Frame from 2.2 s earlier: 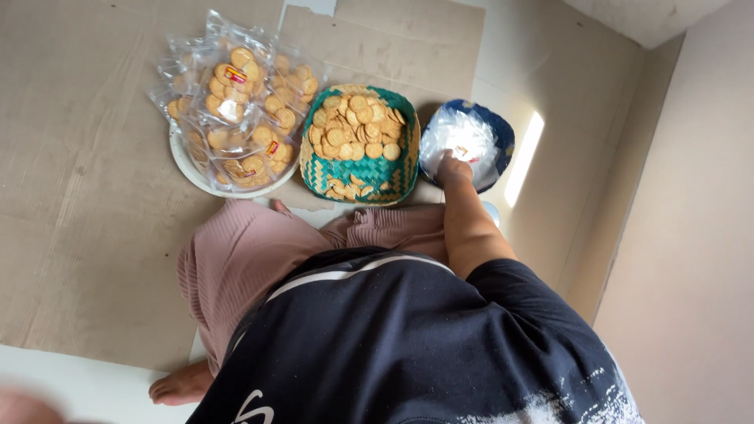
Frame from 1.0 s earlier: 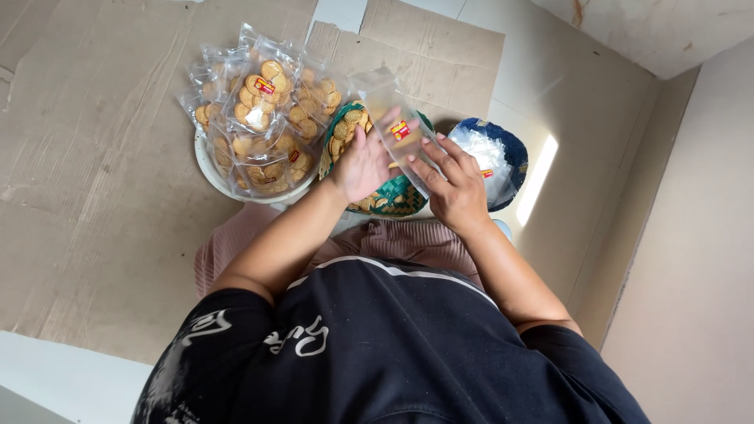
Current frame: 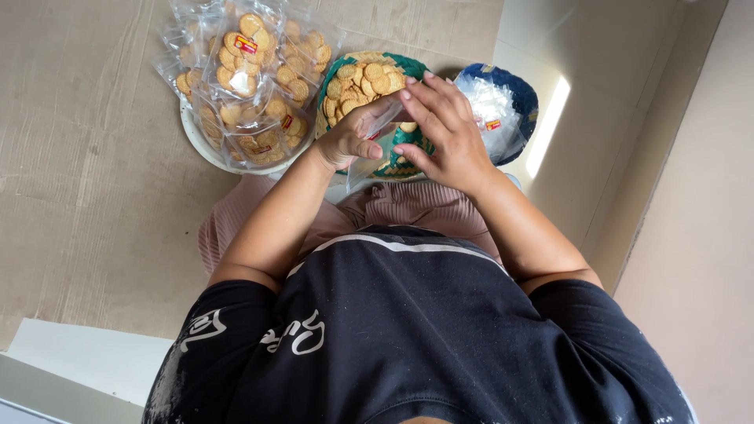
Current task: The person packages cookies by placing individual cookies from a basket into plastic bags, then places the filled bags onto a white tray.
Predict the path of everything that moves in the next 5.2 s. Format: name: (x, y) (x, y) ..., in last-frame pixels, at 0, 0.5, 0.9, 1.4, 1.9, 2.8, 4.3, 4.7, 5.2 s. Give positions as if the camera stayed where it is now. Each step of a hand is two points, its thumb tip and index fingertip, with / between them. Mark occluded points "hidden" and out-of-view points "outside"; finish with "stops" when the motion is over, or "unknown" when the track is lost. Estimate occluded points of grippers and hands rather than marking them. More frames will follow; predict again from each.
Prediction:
clear plastic bag with red label: (375, 144) (379, 151) (381, 147) (378, 156) (393, 156) (398, 168) (336, 137) (377, 146) (374, 151)
round golden cookie: hidden hidden hidden hidden hidden hidden (401, 115) (458, 65) (453, 73)
left hand: (377, 156)/(415, 92) (380, 163)/(416, 103) (380, 166)/(417, 108) (384, 174)/(421, 118) (382, 193)/(418, 149) (400, 186)/(399, 149) (305, 99)/(343, 103) (339, 104)/(393, 110) (339, 112)/(396, 121)
right hand: (392, 146)/(400, 95) (401, 140)/(402, 119) (402, 146)/(403, 125) (406, 149)/(415, 142) (423, 155)/(430, 154) (404, 191)/(411, 189) (406, 116)/(407, 115) (467, 67)/(465, 55) (459, 81)/(466, 62)

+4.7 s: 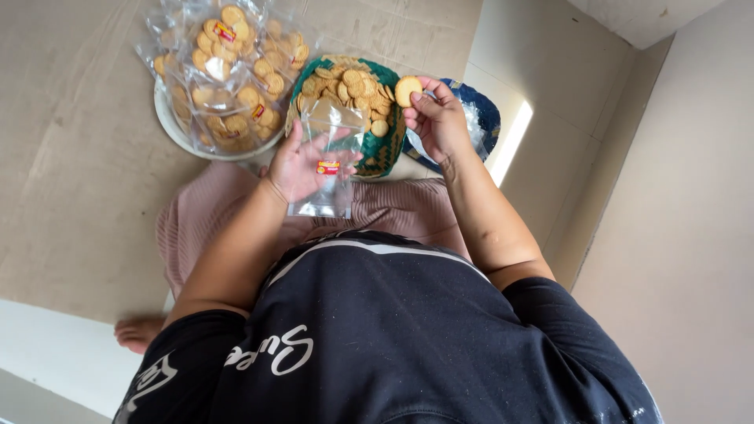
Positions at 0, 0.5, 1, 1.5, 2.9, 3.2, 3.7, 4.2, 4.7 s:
clear plastic bag with red label: (326, 161) (317, 166) (320, 175) (308, 176) (311, 99) (291, 88) (304, 94) (306, 95) (306, 104)
round golden cookie: (408, 91) (398, 98) (334, 118) (327, 101) (274, 115) (248, 102) (262, 111) stops
round golden cookie: hidden hidden hidden hidden hidden hidden hidden (349, 165) (400, 101)
left hand: (288, 118)/(345, 127) (280, 126)/(341, 139) (291, 130)/(347, 148) (277, 133)/(336, 151) (293, 130)/(300, 121) (257, 111)/(264, 95) (268, 116)/(279, 107) (276, 115)/(278, 117) (275, 117)/(275, 120)
right hand: (415, 94)/(415, 82) (404, 106)/(410, 89) (344, 120)/(345, 103) (345, 113)/(337, 109) (354, 102)/(356, 86) (353, 83)/(353, 50) (329, 139)/(332, 139) (345, 161)/(349, 156) (406, 97)/(406, 98)

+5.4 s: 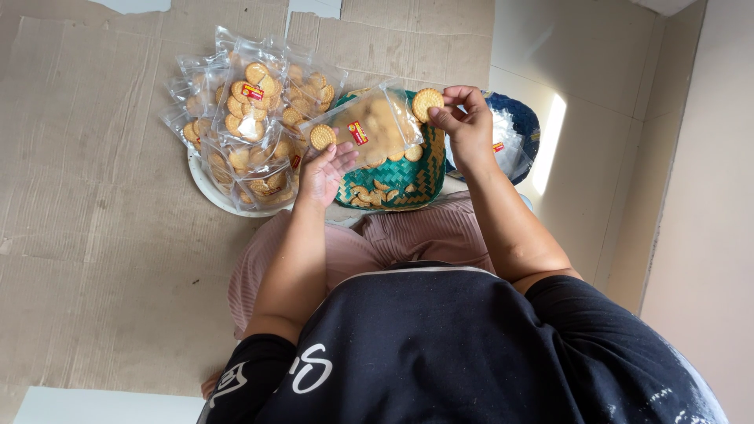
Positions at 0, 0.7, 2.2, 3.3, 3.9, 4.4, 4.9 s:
clear plastic bag with red label: (362, 130) (371, 137) (377, 140) (379, 143) (382, 142) (385, 138) (384, 150)
round golden cookie: (323, 138) (332, 139) (343, 136) (345, 137) (346, 139) (352, 133) (355, 140)
round golden cookie: (428, 105) (401, 135) (369, 149) (366, 154) (367, 156) (369, 152) (361, 161)
left hand: (332, 144)/(334, 146) (342, 149)/(344, 134) (343, 142)/(343, 136) (341, 141)/(343, 137) (351, 148)/(349, 147) (347, 142)/(348, 150) (349, 147)/(355, 141)
right hand: (433, 107)/(446, 93) (413, 128)/(412, 120) (386, 157)/(385, 140) (389, 170)/(379, 142) (396, 164)/(388, 142) (396, 158)/(388, 141) (400, 181)/(386, 160)

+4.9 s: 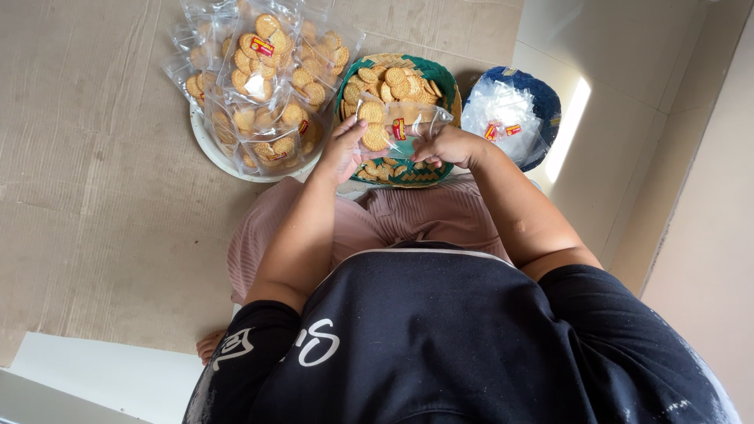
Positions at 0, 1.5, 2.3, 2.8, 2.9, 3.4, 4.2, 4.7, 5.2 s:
clear plastic bag with red label: (401, 127) (397, 112) (394, 110) (389, 107) (380, 96) (357, 79) (374, 92) (377, 101) (385, 109)
round golden cookie: (371, 114) (357, 117) (351, 116) (347, 109) (337, 105) (319, 103) (334, 110) (335, 112) (343, 114)
round golden cookie: (376, 137) (369, 138) (364, 135) (360, 130) (350, 126) (338, 119) (352, 128) (350, 132) (354, 137)
left hand: (364, 121)/(371, 115) (371, 124)/(374, 115) (365, 124)/(367, 102) (359, 120)/(361, 100) (348, 113)/(349, 93) (330, 102)/(332, 97) (346, 110)/(347, 102) (347, 115)/(349, 101) (353, 121)/(357, 106)
right hand: (415, 161)/(402, 137) (429, 95)/(423, 106) (440, 114)/(441, 106) (442, 103)/(444, 100) (450, 86)/(448, 86) (411, 171)/(410, 162) (396, 154)/(387, 143) (457, 100)/(467, 91) (455, 93)/(467, 80)

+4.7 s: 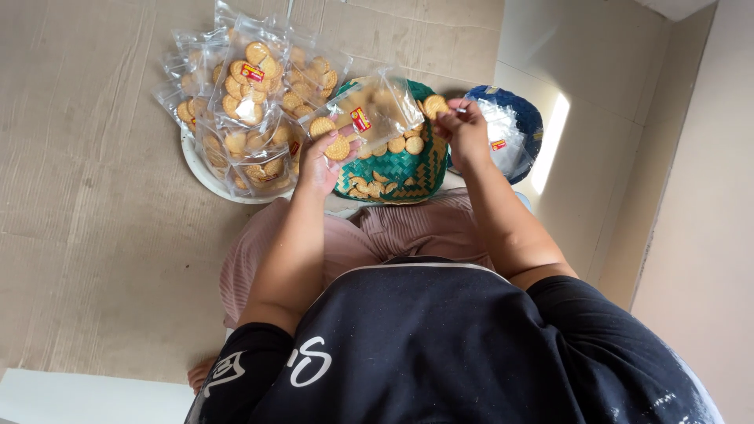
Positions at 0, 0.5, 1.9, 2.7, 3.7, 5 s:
clear plastic bag with red label: (363, 117) (371, 124) (381, 139) stops
round golden cookie: (322, 128) (330, 130) (343, 133) stops
round golden cookie: (337, 147) (341, 151) (351, 157) (355, 158) stops
round golden cookie: (436, 107) (433, 102) (374, 137) (375, 135) (377, 139) (368, 134)
left hand: (334, 131)/(335, 117) (340, 136)/(344, 122) (357, 144)/(358, 129) (353, 133)/(360, 135) (374, 155)/(369, 141) (364, 141)/(367, 140)
right hand: (440, 114)/(450, 105) (438, 108)/(448, 95) (406, 156)/(391, 132) (404, 152)/(397, 129) (407, 153)/(398, 126) (411, 157)/(389, 120)

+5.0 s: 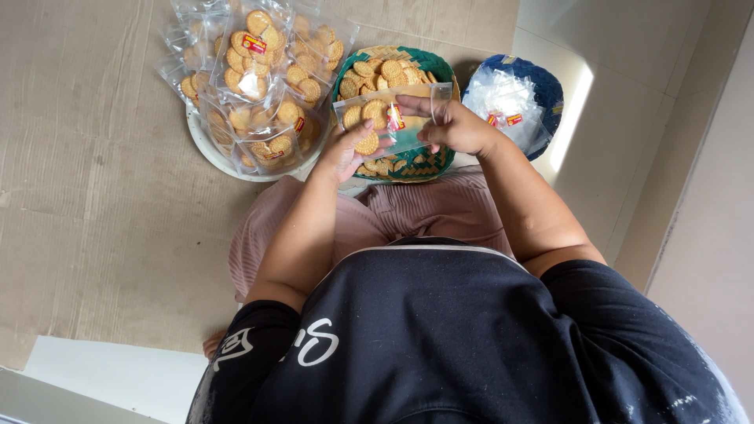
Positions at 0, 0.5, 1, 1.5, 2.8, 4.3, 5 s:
clear plastic bag with red label: (394, 119) (379, 103) (355, 83) (352, 79) (367, 82) (388, 104) (387, 107)
round golden cookie: (353, 118) (336, 108) (313, 102) (310, 102) (324, 104) (345, 105) (346, 108)
round golden cookie: (365, 141) (353, 130) (337, 120) (335, 118) (347, 121) (361, 130) (360, 133)
round golden cookie: (376, 114) (356, 100) (331, 89) (327, 86) (342, 90) (368, 103) (367, 104)
round golden cookie: hidden hidden hidden hidden (394, 130) (406, 111) (385, 122)
left hand: (372, 123)/(375, 121) (354, 114)/(361, 110) (329, 101)/(339, 96) (324, 94)/(331, 95) (341, 97)/(347, 98) (367, 112)/(369, 111) (366, 113)/(366, 112)
right hand: (421, 139)/(398, 99) (411, 111)/(411, 108) (434, 95)/(434, 81) (389, 145)/(386, 133) (407, 123)/(399, 122) (412, 126)/(403, 96) (410, 125)/(399, 106)

